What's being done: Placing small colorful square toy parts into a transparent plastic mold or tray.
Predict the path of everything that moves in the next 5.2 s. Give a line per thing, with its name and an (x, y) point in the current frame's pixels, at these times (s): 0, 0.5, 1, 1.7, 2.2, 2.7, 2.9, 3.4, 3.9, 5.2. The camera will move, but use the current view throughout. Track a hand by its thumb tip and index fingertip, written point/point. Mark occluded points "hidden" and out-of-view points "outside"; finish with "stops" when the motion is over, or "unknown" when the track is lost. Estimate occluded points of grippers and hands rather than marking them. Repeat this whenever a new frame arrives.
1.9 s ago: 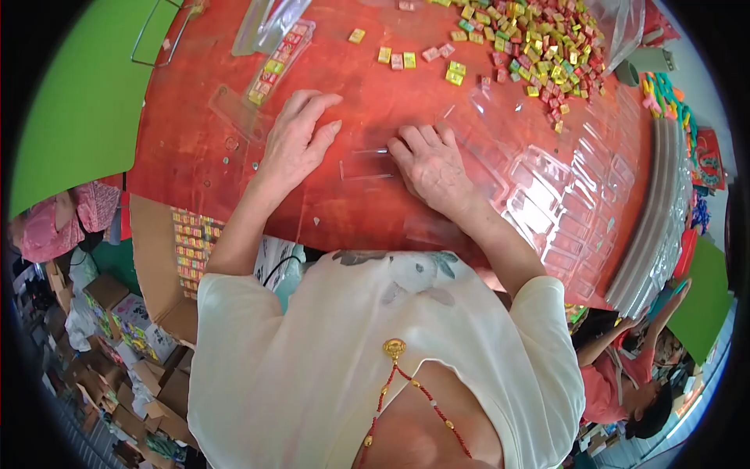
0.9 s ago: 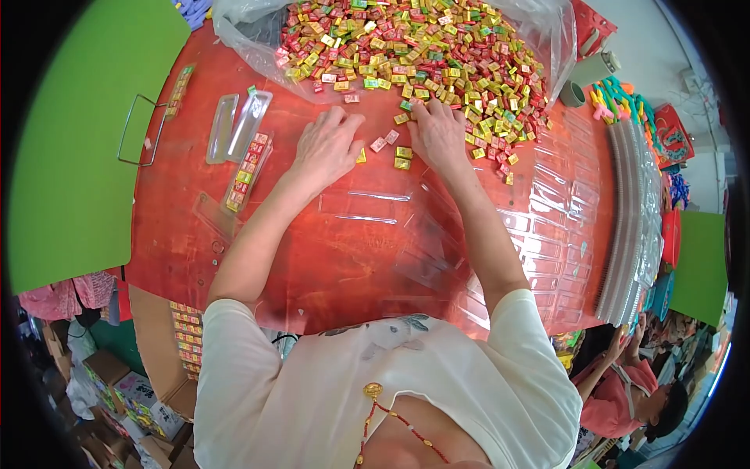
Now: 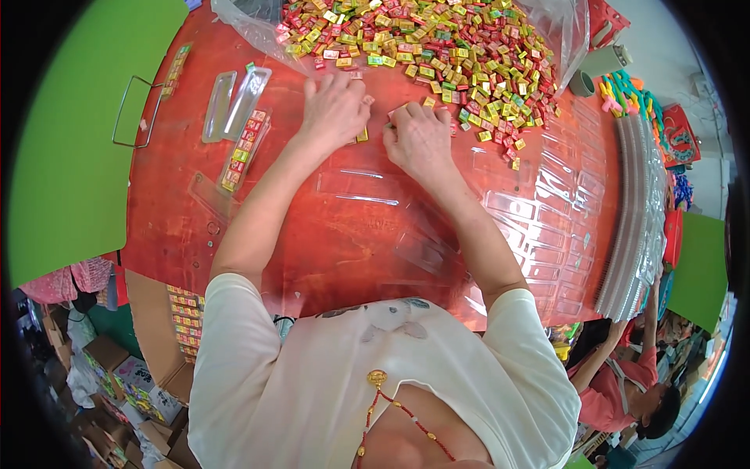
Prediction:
clear plastic tray: (361, 185) (361, 185) (361, 185) (361, 185) (361, 185) (361, 185) (361, 185) (361, 185) (361, 185) (364, 150)
yellow toy piece: (362, 135) (362, 135) (340, 131) (340, 132) (337, 133) hidden hidden hidden hidden hidden
left hand: (363, 105)/(358, 94) (324, 132)/(312, 127) (326, 143)/(322, 124) (328, 147)/(330, 112) (331, 148)/(334, 116) (344, 143)/(345, 126) (342, 140)/(344, 122) (342, 140)/(346, 120) (346, 140)/(348, 125) (356, 158)/(359, 115)
right hand: (390, 127)/(399, 124) (380, 140)/(377, 122) (381, 134)/(377, 116) (394, 128)/(385, 119) (376, 144)/(370, 119) (375, 135)/(374, 115) (427, 122)/(425, 110) (403, 130)/(405, 117) (376, 141)/(372, 122) (387, 152)/(387, 135)

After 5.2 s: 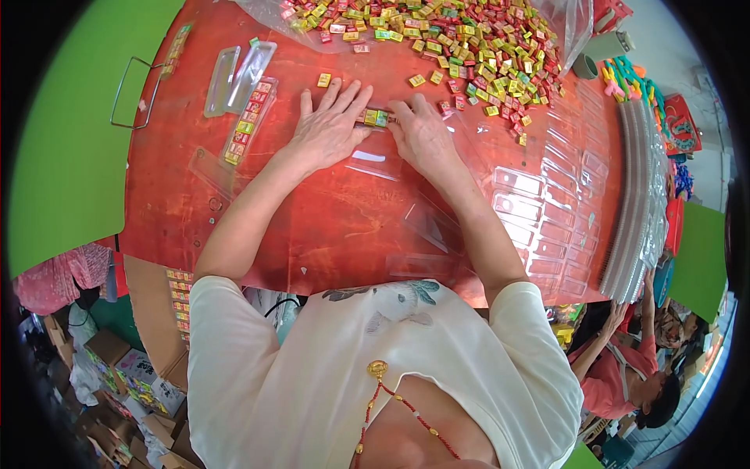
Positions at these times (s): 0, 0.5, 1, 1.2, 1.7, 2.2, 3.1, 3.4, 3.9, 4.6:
clear plastic tray: (373, 118) (350, 114) (346, 115) (349, 115) (350, 114) (375, 115) (339, 100) (251, 109) (245, 113) (237, 105)
stack of clear trays: (221, 82) (221, 82) (221, 82) (221, 82) (221, 82) (221, 82) (221, 82) (221, 82) (221, 82) (253, 38)
left hand: (361, 132)/(363, 89) (344, 127)/(346, 92) (344, 130)/(344, 94) (342, 129)/(344, 94) (344, 130)/(350, 99) (351, 132)/(349, 89) (331, 121)/(336, 89) (264, 125)/(251, 93) (259, 137)/(247, 98) (251, 136)/(241, 94)
right hand: (393, 124)/(393, 108) (366, 124)/(356, 107) (362, 123)/(355, 107) unknown

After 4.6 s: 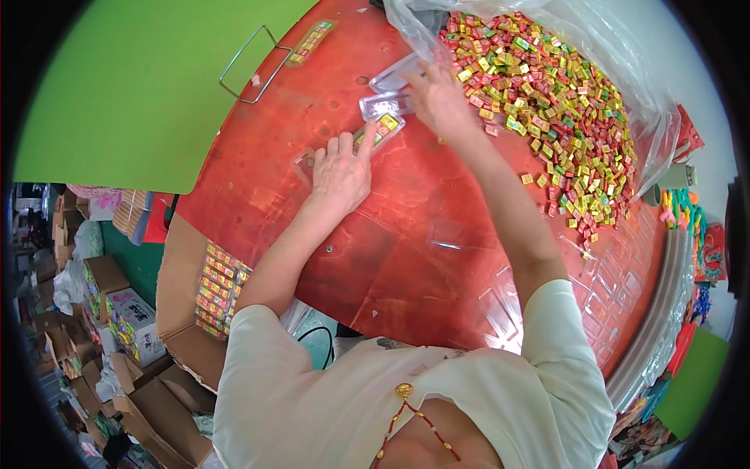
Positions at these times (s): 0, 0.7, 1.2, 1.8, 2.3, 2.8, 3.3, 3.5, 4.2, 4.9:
clear plastic tray: (373, 137) (366, 147) (363, 147) (355, 133) (345, 64) (337, 35) (323, 33) (334, 43) stops
clear tray of red and yellow pieces: hidden (369, 149) (366, 150) (358, 136) (348, 67) (339, 38) hidden hidden hidden hidden
clear plastic tray: hidden hidden hidden hidden hidden hidden hidden hidden (542, 242) (503, 205)
left hand: (363, 167)/(370, 123) (344, 189)/(323, 140) (328, 195)/(313, 158) (347, 165)/(338, 121) (340, 87)/(334, 54) (338, 56)/(322, 32) (338, 48)/(312, 23) (355, 63)/(339, 28) (439, 275)/(466, 243) (446, 280)/(470, 267)
right hand: (410, 89)/(405, 76) (401, 106)/(400, 96) (398, 111)/(395, 101) (403, 97)/(396, 82) (405, 98)/(400, 85) (403, 100)/(398, 85) (471, 151)/(472, 127) (506, 211)/(508, 191) (514, 273)/(538, 252) (501, 242)/(494, 218)

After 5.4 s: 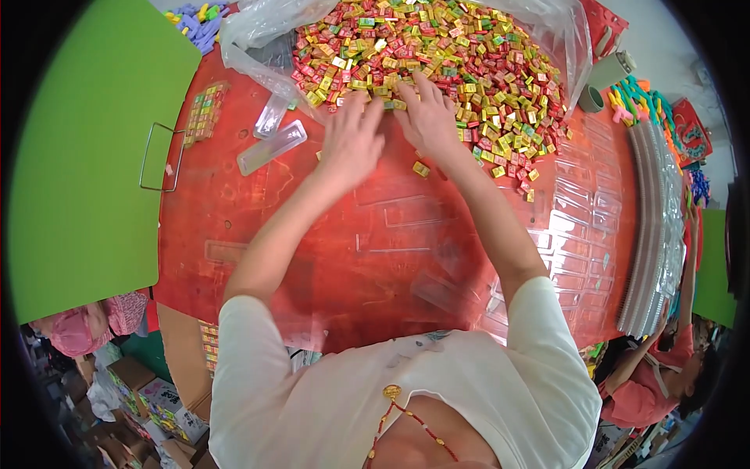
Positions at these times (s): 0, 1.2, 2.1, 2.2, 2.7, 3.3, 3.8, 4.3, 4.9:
left hand: (380, 144)/(382, 114) (329, 163)/(322, 153) (339, 167)/(337, 150) (339, 168)/(337, 151) (352, 173)/(352, 151) (362, 173)/(359, 147) (382, 170)/(376, 153) (386, 171)/(384, 147) (336, 184)/(335, 143)
right hand: (397, 116)/(397, 90) (369, 177)/(369, 158) (378, 170)/(384, 155) (381, 172)/(385, 158) (377, 168)/(373, 150) (387, 154)/(394, 149) (404, 164)/(408, 153) (415, 168)/(414, 154) (409, 172)/(405, 148)

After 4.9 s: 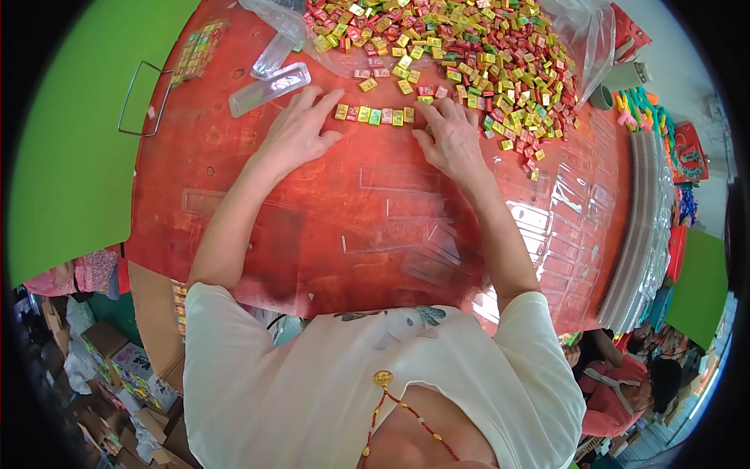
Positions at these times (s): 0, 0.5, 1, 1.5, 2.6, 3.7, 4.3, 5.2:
clear plastic tray: (397, 179) (397, 179) (401, 176) (395, 174) (388, 177) (413, 166) (297, 117) (284, 134)
red toy piece: (353, 113) (360, 131) (368, 150) (376, 170) (373, 169) hidden hidden hidden
yellow toy piece: (363, 114) (371, 132) (380, 151) (388, 171) (385, 172) hidden hidden hidden
green toy piece: (375, 116) (376, 116) (396, 177) (401, 181) (401, 184) hidden hidden hidden
pink toy piece: (387, 116) (385, 114) (406, 172) (411, 175) hidden hidden hidden hidden
left hand: (336, 134)/(341, 91) (364, 125)/(369, 100) (381, 180)/(388, 159) (368, 186)/(367, 142) unknown
right hand: (417, 131)/(417, 106) (392, 122)/(392, 108) (415, 181)/(414, 163) (432, 183)/(433, 162) (417, 185)/(402, 165) (466, 189)/(464, 177) (472, 199)/(471, 186) (449, 130)/(446, 117)

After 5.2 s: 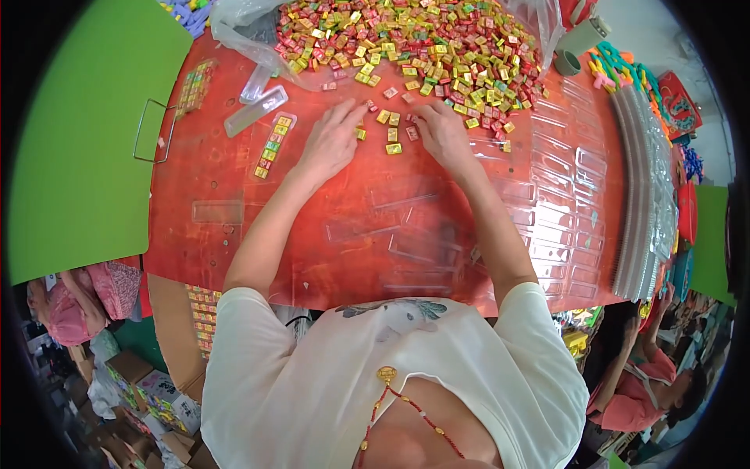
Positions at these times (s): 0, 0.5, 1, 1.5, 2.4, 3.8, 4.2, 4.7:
yellow toy piece: (394, 149) (389, 149) (369, 151) (369, 151) (369, 151) (369, 151) (366, 152) (363, 153)
yellow toy piece: (393, 135) (393, 135) (393, 135) (375, 151) (379, 149) (379, 149) (376, 150) (372, 150)
yellow toy piece: hidden hidden (394, 131) (389, 151) (390, 150) (390, 150) (386, 149) (382, 149)
left hand: (350, 133)/(361, 108) (355, 149)/(350, 130) (340, 135)/(338, 118) (345, 142)/(340, 127) (353, 158)/(341, 154) (344, 158)/(338, 145) (363, 165)/(358, 139) (352, 168)/(348, 135)
right hand: (417, 122)/(413, 111) (395, 158)/(403, 149) (397, 138)/(401, 133) (403, 150)/(396, 141) (406, 135)/(417, 131) (412, 149)/(423, 145) (399, 158)/(399, 139) (404, 156)/(405, 141)

